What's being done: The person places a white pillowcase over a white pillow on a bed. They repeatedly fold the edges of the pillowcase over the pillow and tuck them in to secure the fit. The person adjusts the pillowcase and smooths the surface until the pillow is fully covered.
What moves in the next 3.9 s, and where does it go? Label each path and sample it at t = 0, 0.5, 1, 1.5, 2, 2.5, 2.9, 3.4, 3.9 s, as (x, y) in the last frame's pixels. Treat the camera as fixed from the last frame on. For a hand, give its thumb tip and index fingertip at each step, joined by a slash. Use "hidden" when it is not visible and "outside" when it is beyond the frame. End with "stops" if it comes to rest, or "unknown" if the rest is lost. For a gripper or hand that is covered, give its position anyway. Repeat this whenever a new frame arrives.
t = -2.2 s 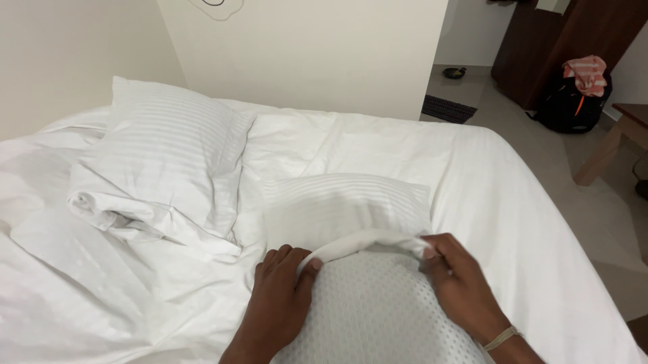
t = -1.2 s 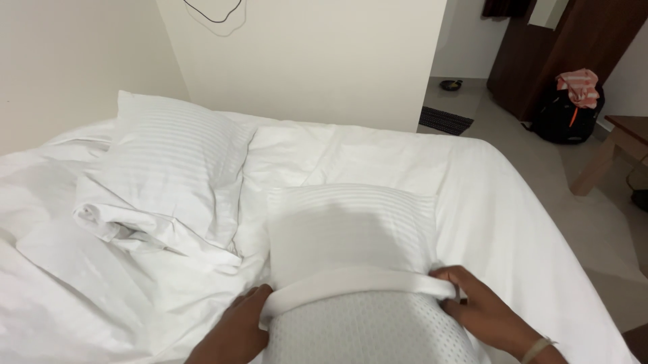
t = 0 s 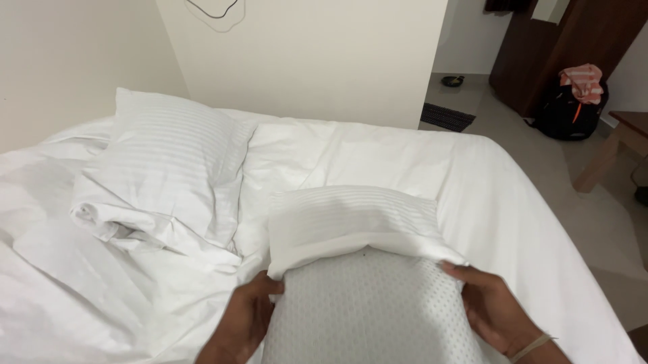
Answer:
white striped pillowcase: (356, 224) (350, 213) (342, 205) (346, 213) (353, 234) (351, 237) (352, 217) (353, 223) (355, 229)
white dotted pillow: (370, 308) (363, 302) (352, 297) (362, 311) (365, 327) (362, 325) (366, 305) (364, 312) (371, 328)
left hand: (280, 291)/(284, 276) (279, 281)/(264, 279) (275, 267)/(284, 243) (319, 279)/(303, 273) (301, 296)/(294, 284) (255, 319)/(264, 291) (291, 290)/(287, 265) (268, 298)/(269, 286) (293, 293)/(274, 258)
right hand: (447, 266)/(430, 267) (447, 275)/(443, 266) (405, 261)/(434, 212) (398, 272)/(401, 261) (429, 292)/(430, 283) (449, 311)/(436, 282) (423, 290)/(420, 268) (431, 293)/(433, 289) (437, 278)/(444, 251)

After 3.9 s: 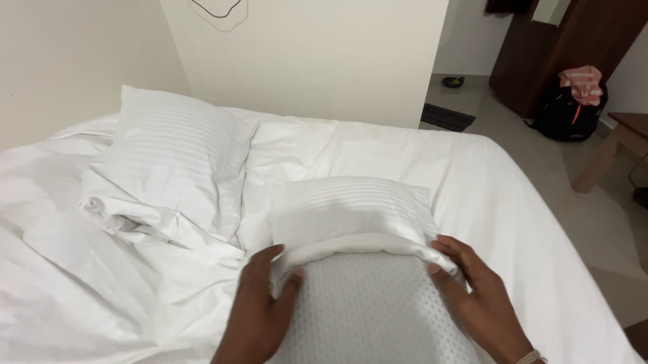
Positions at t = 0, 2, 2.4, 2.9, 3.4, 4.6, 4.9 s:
white striped pillowcase: (352, 216) (347, 229) (348, 229) (349, 243) (352, 200) (342, 208) (344, 213)
white dotted pillow: (367, 309) (361, 311) (362, 320) (369, 332) (364, 287) (364, 305) (367, 314)
left hand: (293, 276)/(274, 244) (277, 360)/(280, 317) (343, 307)/(320, 273) (300, 332)/(290, 319) (312, 279)/(304, 246) (333, 274)/(312, 255) (323, 282)/(307, 280)
right hand: (430, 262)/(438, 238) (429, 313)/(448, 277) (373, 289)/(376, 266) (419, 309)/(418, 304) (420, 266)/(424, 244) (379, 269)/(395, 265) (394, 278)/(396, 275)

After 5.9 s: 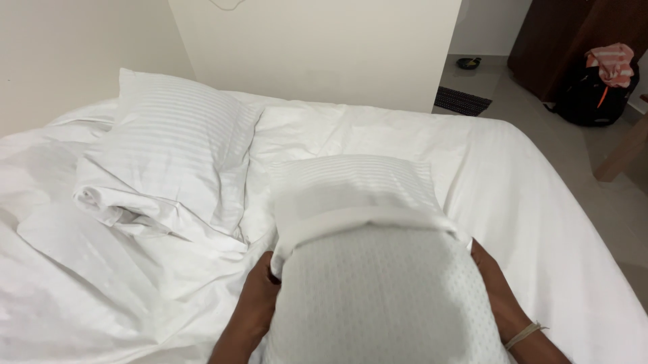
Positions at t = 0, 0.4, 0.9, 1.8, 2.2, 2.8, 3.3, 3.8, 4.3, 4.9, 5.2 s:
white striped pillowcase: (357, 195) (357, 209) (366, 202) (365, 225) (363, 223) (358, 189) (356, 198) (358, 195) (363, 213) (363, 215) (365, 196)
white dotted pillow: (377, 296) (376, 310) (386, 301) (389, 333) (382, 324) (375, 293) (374, 302) (381, 304) (383, 326) (370, 317) (370, 298)
left hand: (286, 277)/(290, 269) (295, 288)/(294, 286) (315, 259)/(286, 237) (351, 307)/(320, 306) (342, 285)/(321, 289) (307, 252)/(286, 262) (322, 265)/(276, 261) (331, 264)/(325, 233) (348, 284)/(335, 278) (284, 300)/(289, 262) (305, 268)/(299, 248)
right hand: (442, 259)/(437, 243) (453, 270)/(452, 270) (457, 267)/(466, 251) (437, 297)/(438, 297) (436, 275)/(432, 266) (448, 252)/(449, 260) (428, 282)/(462, 258) (419, 255)/(414, 240) (405, 297)/(413, 299) (448, 304)/(438, 272) (435, 273)/(435, 263)

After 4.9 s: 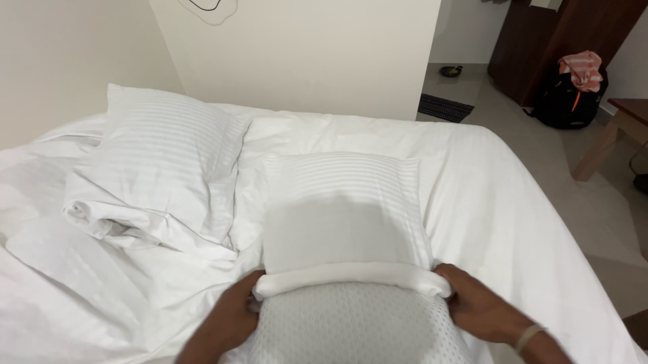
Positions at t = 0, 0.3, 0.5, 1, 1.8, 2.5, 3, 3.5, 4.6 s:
white striped pillowcase: (344, 222) (346, 204) (344, 205) (345, 214) (345, 229) (344, 224) (340, 193) (345, 204) (344, 214)
white dotted pillow: (354, 324) (354, 305) (355, 304) (357, 318) (355, 342) (360, 328) (353, 294) (361, 310) (359, 325)
left hand: (268, 311)/(274, 273) (289, 278)/(283, 258) (284, 279)/(284, 257) (259, 304)/(261, 295) (311, 311)/(303, 309) (315, 294)/(303, 290) (297, 262)/(278, 262) (310, 294)/(261, 292) (316, 280)/(301, 286)
right hand: (429, 307)/(419, 276) (415, 277)/(415, 267) (414, 272)/(413, 256) (454, 314)/(458, 307) (397, 312)/(398, 310) (406, 281)/(405, 269) (415, 248)/(419, 250) (424, 305)/(450, 272) (406, 280)/(400, 285)

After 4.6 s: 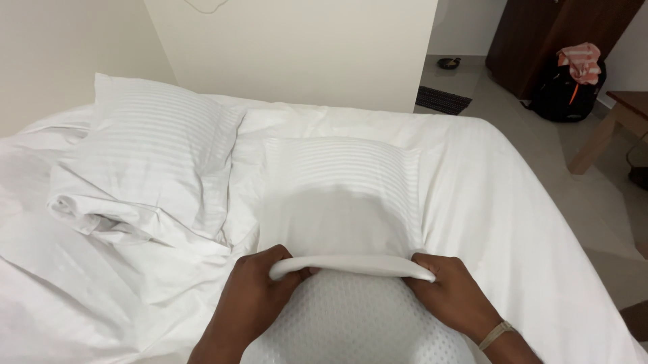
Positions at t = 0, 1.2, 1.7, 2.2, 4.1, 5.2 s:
left hand: (312, 272)/(297, 278) (286, 279)/(287, 256) (264, 290)/(272, 270) (341, 290)/(315, 252) unknown
right hand: (404, 272)/(398, 278) (411, 275)/(418, 268) (423, 287)/(430, 275) (377, 279)/(387, 250) (439, 289)/(434, 285) (432, 256)/(436, 253)

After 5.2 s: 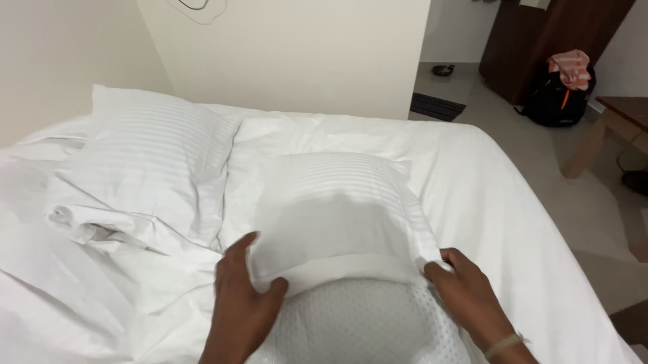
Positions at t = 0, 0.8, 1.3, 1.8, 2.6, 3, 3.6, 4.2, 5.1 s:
white striped pillowcase: (340, 218) (332, 228) (332, 229) (341, 211) (332, 197) (336, 203) (336, 213) (336, 220) (337, 201)
white dotted pillow: (356, 322) (355, 344) (355, 341) (374, 315) (352, 303) (345, 313) (350, 327) (344, 327) (353, 291)
left hand: (287, 279)/(254, 232) (321, 314)/(317, 305) (296, 338)/(270, 306) (321, 294)/(301, 269) (295, 274)/(285, 243) (279, 273)/(293, 256) (304, 302)/(295, 295) (238, 319)/(254, 298) (271, 278)/(271, 258)
right hand: (425, 268)/(429, 264) (372, 314)/(383, 306) (404, 295)/(416, 285) (414, 266)/(405, 254) (394, 267)/(403, 231) (386, 278)/(389, 262) (375, 300)/(383, 297) (434, 303)/(425, 282) (418, 277)/(421, 263)

